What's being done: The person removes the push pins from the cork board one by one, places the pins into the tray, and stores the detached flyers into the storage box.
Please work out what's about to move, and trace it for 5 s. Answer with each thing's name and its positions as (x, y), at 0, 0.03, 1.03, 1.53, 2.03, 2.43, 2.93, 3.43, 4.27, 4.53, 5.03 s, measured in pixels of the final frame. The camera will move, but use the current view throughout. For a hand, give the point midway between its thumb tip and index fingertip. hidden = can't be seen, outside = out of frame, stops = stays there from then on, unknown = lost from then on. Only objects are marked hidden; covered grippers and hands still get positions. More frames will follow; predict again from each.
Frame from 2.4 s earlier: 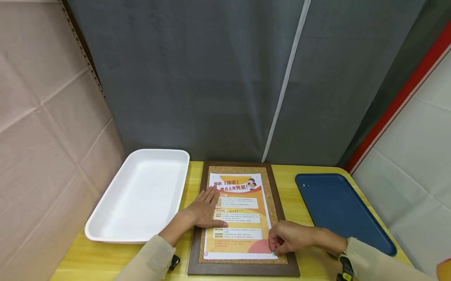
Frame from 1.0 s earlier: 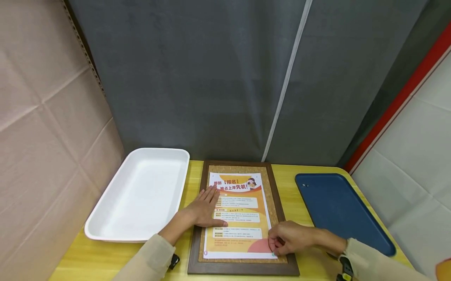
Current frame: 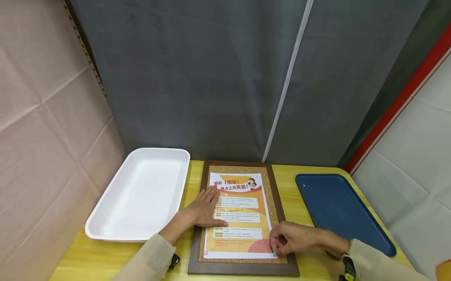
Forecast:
light green push pin: (274, 253) (274, 253) (277, 230) (281, 219) (288, 204) (297, 196) (306, 190) (312, 188) stops
right hand: (276, 256) (276, 255) (280, 234) (284, 222) (291, 207) (301, 199) (309, 192) (315, 190) stops

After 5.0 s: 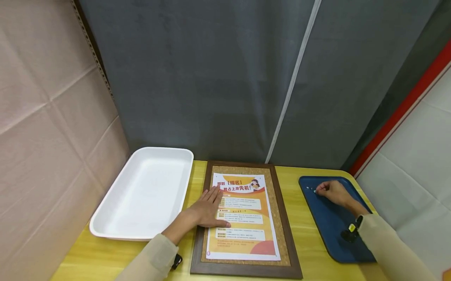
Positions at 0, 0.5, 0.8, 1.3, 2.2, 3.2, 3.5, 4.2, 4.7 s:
right hand: (319, 194) (320, 193) (319, 192) (311, 192) (291, 199) (261, 223) (253, 229) (235, 244) (227, 250)

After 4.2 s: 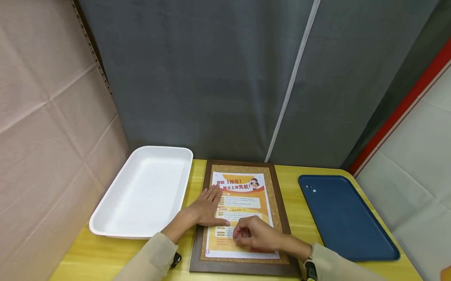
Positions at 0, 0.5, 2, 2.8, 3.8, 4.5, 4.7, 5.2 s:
right hand: (234, 243) (226, 249) (209, 255) stops

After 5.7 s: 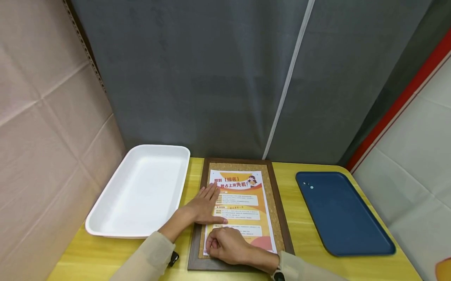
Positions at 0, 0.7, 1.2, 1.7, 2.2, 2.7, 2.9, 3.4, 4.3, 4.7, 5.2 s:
pink push pin: (207, 251) (208, 252) (213, 251) (219, 245) (229, 233) (238, 220) (241, 216) (249, 209) (263, 200) (270, 195) (279, 191)
right hand: (209, 254) (207, 257) (214, 255) (220, 250) (231, 235) (241, 223) (244, 220) (251, 212) (265, 201) (272, 196) (283, 192)

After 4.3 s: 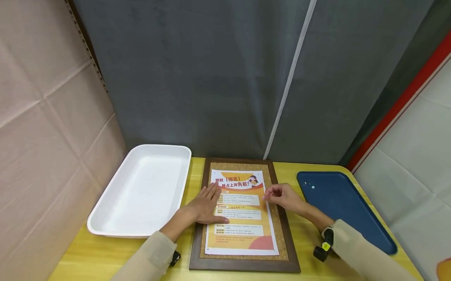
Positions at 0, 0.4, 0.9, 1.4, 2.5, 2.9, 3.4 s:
pink push pin: (264, 199) (271, 194) (280, 190) (292, 187) (310, 187) stops
right hand: (266, 200) (274, 196) (284, 191) (295, 188) (313, 190) (314, 191) unknown

